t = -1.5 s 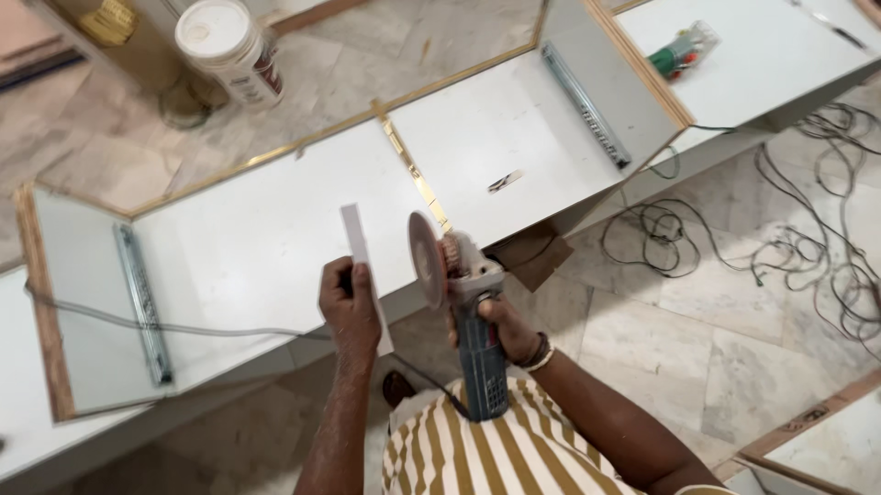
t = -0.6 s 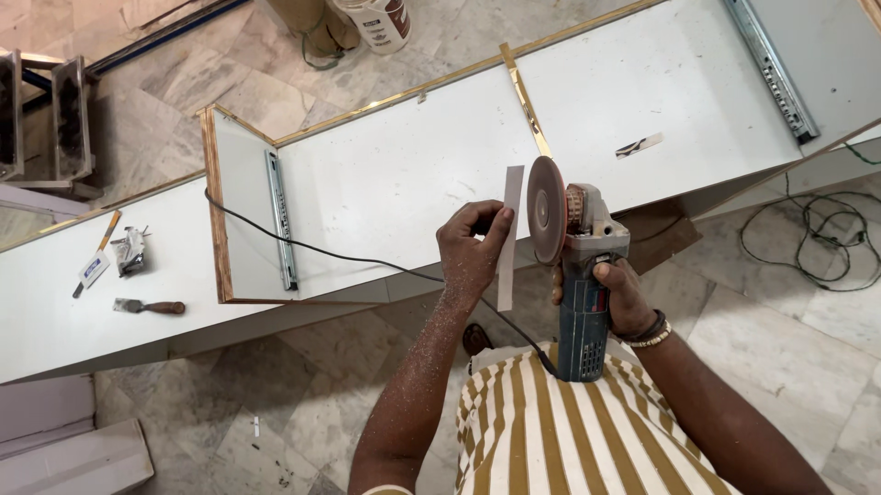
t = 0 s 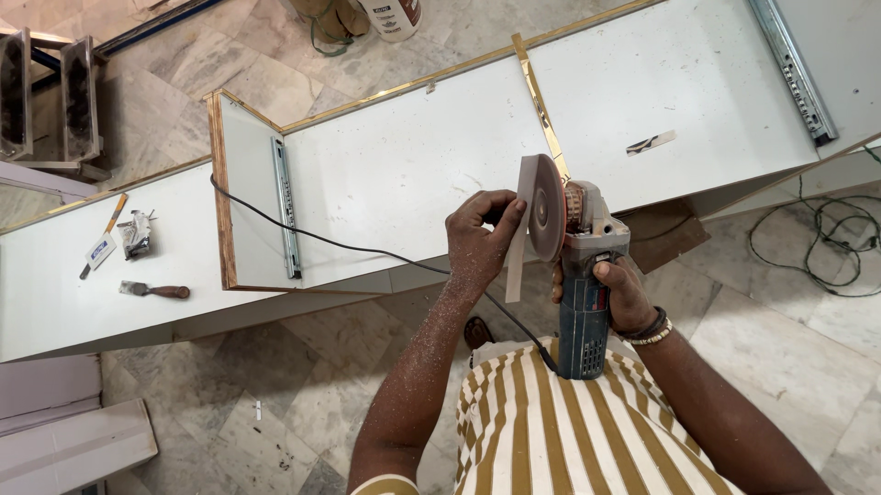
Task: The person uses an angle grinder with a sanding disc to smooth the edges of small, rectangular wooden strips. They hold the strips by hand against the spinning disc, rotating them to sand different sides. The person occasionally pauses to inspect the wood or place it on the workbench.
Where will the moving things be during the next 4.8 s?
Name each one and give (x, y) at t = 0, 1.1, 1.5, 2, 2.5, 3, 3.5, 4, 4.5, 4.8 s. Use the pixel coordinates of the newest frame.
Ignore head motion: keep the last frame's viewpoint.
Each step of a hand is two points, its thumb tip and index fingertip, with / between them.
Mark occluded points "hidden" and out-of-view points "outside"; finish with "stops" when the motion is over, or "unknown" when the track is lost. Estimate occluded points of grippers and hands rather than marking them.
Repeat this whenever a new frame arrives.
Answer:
thin pale laminate strip: (520, 228) (521, 232) (521, 224) (522, 211) (511, 200) (500, 296) (493, 198) (506, 174) (503, 162) (502, 153)
left hand: (519, 203)/(517, 200) (520, 206)/(518, 205) (519, 199)/(518, 199) (520, 186)/(519, 186) (505, 175)/(503, 173) (497, 304)/(498, 306) (491, 217)/(488, 217) (504, 204)/(502, 204) (499, 189)/(499, 189) (498, 183)/(497, 182)
right hand: (599, 267)/(562, 252) (600, 269)/(561, 253) (596, 269)/(559, 253) (597, 270)/(560, 254) (595, 273)/(559, 256) (614, 267)/(572, 253) (584, 274)/(548, 254) stops

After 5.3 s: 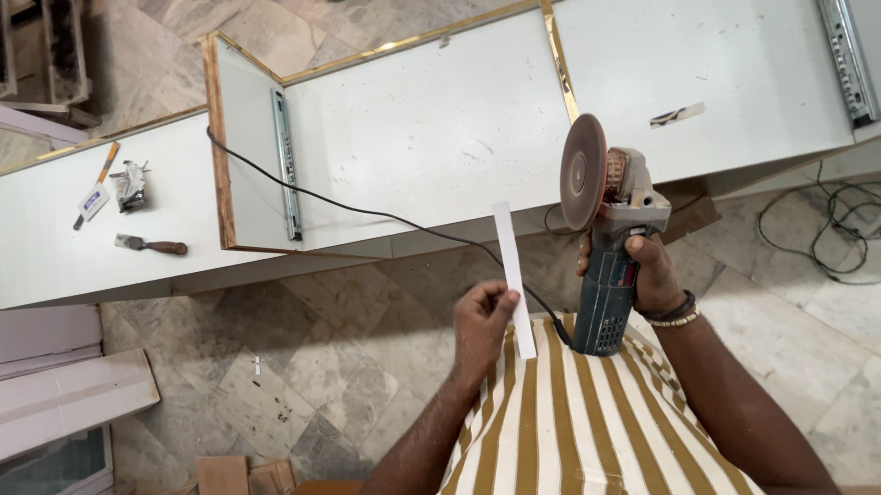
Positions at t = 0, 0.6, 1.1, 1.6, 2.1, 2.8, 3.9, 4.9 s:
angle grinder with sanding disc: (614, 235) (590, 234) (590, 235) (585, 238) (585, 239) (604, 234) (582, 229) (581, 225)
thin pale laminate strip: (515, 282) (495, 124) (531, 95) (522, 91) (516, 90) (507, 244) (503, 80) (512, 77)
left hand: (512, 294)/(511, 296) (492, 175)/(490, 172) (519, 156)/(516, 153) (514, 146)/(513, 144) (510, 138)/(508, 135) (506, 271)/(508, 277) (504, 145)/(499, 142) (505, 139)/(502, 137)
right hand: (633, 242)/(589, 223) (605, 242)/(564, 227) (603, 246)/(566, 229) (601, 249)/(561, 231) (601, 251)/(563, 234) (619, 243)/(580, 225) (595, 240)/(558, 225) (595, 235)/(557, 222)

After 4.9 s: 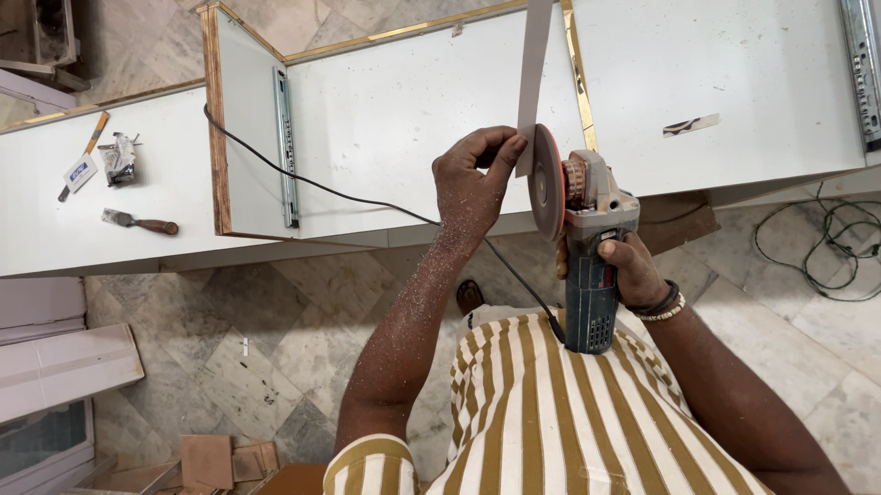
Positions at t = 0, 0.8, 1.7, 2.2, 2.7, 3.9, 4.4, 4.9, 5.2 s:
angle grinder with sanding disc: (591, 235) (597, 232) (599, 234) (610, 235) (610, 233) (610, 234) (609, 238) (604, 241) (600, 246)
thin pale laminate strip: (531, 77) (540, 110) (505, 143) (539, 191) (547, 200) (512, 194) (534, 209) (539, 210) (540, 202)
left hand: (520, 141)/(516, 139) (530, 180)/(528, 175) (496, 186)/(497, 193) (527, 230)/(523, 236) (535, 240)/(532, 243) (505, 192)/(504, 198) (529, 212)/(526, 209) (533, 211)/(531, 207) (536, 204)/(533, 200)
right hand: (605, 247)/(565, 229) (609, 242)/(569, 224) (613, 243)/(573, 227) (625, 243)/(583, 226) (625, 241)/(582, 226) (627, 244)/(584, 225) (626, 248)/(582, 228) (617, 252)/(577, 234) (616, 256)/(575, 235)

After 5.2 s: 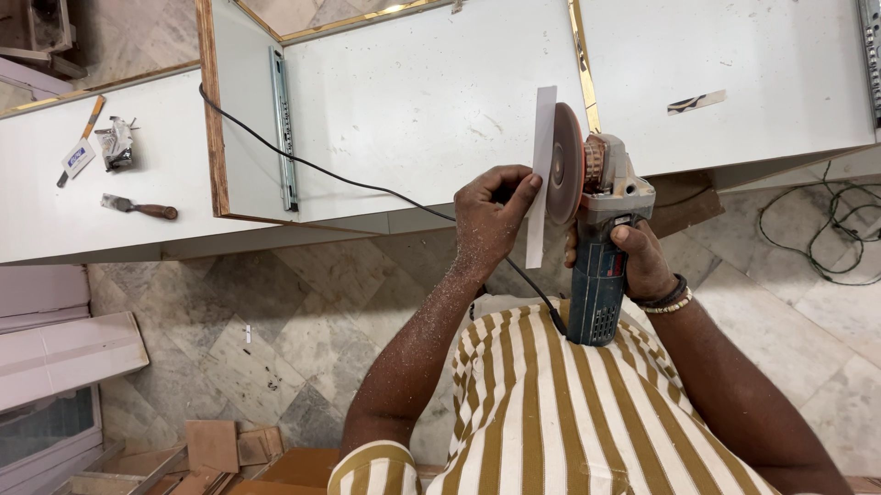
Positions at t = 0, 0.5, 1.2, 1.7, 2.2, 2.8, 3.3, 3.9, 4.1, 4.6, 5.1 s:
angle grinder with sanding disc: (600, 221) (601, 225) (597, 231) (598, 231) (588, 233) (583, 238) (582, 236) (585, 232) (592, 228) (589, 224) (586, 183)
thin pale laminate strip: (540, 177) (541, 170) (540, 154) (521, 160) (500, 171) (517, 162) (521, 160) (523, 166) (522, 177) (534, 195) (515, 227)
left hand: (535, 179)/(533, 175) (536, 172)/(534, 168) (533, 156)/(531, 154) (514, 162)/(511, 160) (494, 172)/(494, 170) (509, 170)/(507, 164) (515, 168)/(513, 163) (514, 171)/(512, 167) (515, 179)/(513, 177) (528, 200)/(525, 198) (537, 280)/(509, 250)
right hand: (616, 230)/(576, 212) (617, 236)/(575, 217) (613, 241)/(574, 221) (611, 241)/(573, 221) (600, 245)/(567, 223) (596, 253)/(562, 227) (592, 248)/(562, 227) (594, 241)/(564, 222) (602, 240)/(571, 216) (600, 234)/(567, 211) (604, 177)/(577, 173)

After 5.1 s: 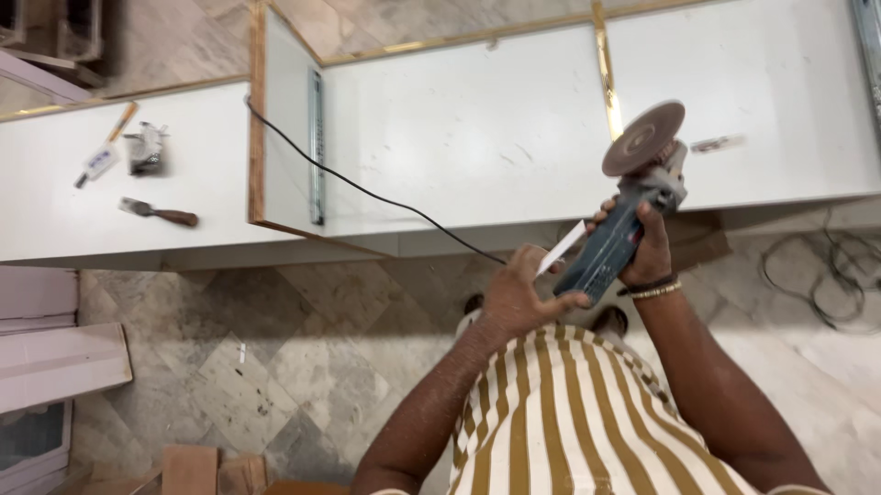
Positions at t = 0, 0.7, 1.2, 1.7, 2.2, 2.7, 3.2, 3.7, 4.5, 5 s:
angle grinder with sanding disc: (628, 213) (508, 159) (529, 156) (516, 153) stops
thin pale laminate strip: (556, 252) (487, 197) (480, 200) (615, 220) outside outside outside outside outside outside
left hand: (579, 305)/(547, 275) (502, 219)/(484, 212) (501, 212)/(484, 185) (614, 229)/(600, 248) outside outside outside outside outside outside
right hand: (645, 208)/(615, 204) (559, 211)/(529, 222) (634, 269)/(619, 276) (693, 278)/(684, 267) outside outside outside outside outside outside

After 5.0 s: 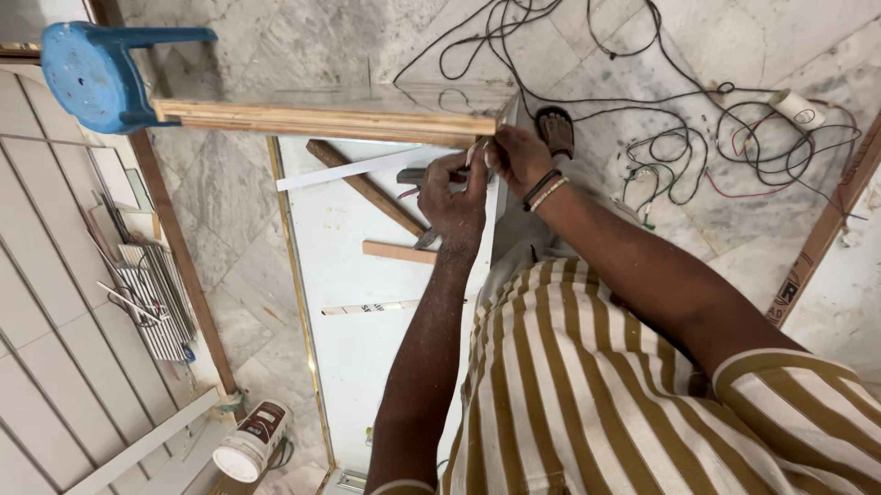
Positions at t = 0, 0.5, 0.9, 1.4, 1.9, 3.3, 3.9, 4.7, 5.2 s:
thin pale laminate strip: (485, 148) hidden hidden hidden hidden (496, 103) (488, 53) (456, 5) outside
left hand: (480, 151)/(466, 158) (487, 143)/(472, 158) (489, 142)/(476, 164) (490, 141)/(478, 161) (494, 136)/(476, 160) (566, 61)/(492, 119) (480, 56)/(487, 69) (456, 27)/(458, 37) (468, 23)/(453, 49)
right hand: (500, 126)/(488, 134) (507, 127)/(494, 127) (515, 130)/(496, 128) (508, 131)/(496, 141) (507, 126)/(497, 141) (487, 101)/(476, 108) (470, 52)/(465, 60) outside/(435, 1) outside

